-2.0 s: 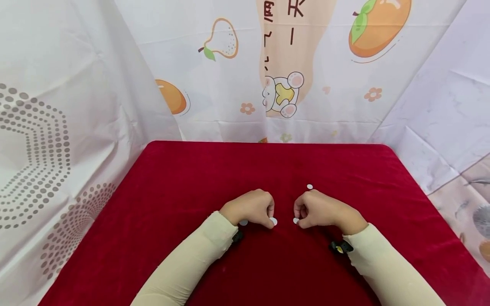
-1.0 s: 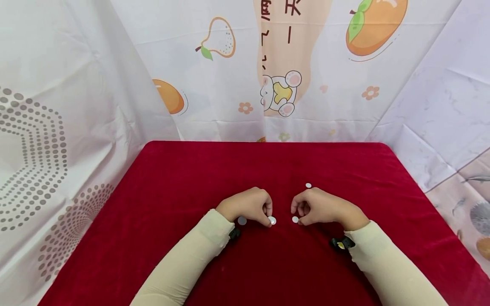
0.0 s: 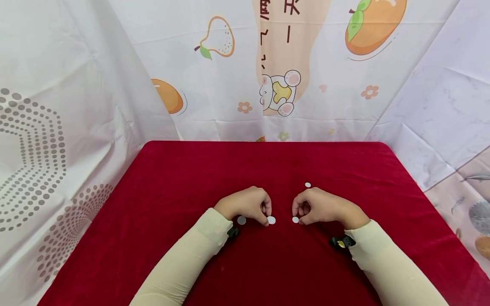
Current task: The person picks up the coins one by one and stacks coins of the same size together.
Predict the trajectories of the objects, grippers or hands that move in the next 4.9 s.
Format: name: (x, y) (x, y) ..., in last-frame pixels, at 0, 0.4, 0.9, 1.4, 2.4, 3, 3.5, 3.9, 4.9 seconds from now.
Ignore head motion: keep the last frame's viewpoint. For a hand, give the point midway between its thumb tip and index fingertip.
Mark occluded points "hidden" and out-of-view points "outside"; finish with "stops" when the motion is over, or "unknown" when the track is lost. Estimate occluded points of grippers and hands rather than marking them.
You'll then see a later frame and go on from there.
left hand: (265, 224) (265, 224) (265, 224) (266, 224) (271, 223) (272, 215) (269, 213) (270, 209) (301, 185)
right hand: (299, 222) (299, 216) (302, 194) (307, 189) (309, 189) (307, 193) (298, 221) stops

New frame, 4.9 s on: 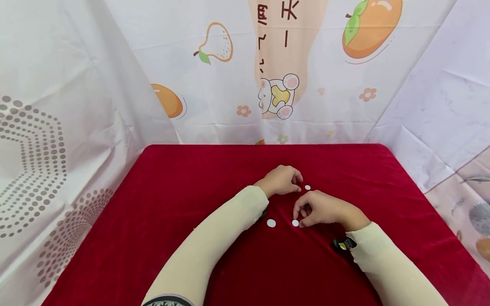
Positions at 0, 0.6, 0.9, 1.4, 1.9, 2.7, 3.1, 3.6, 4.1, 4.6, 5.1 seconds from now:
small silver coin: (308, 187) (308, 187) (308, 187) (308, 187) (303, 187) (290, 186) (290, 197) (292, 207) (293, 214) (295, 222) (295, 222)
left hand: (300, 188) (310, 188) (309, 189) (306, 190) (301, 189) (288, 188) (289, 199) (289, 210) (290, 216) (292, 223) (293, 225)

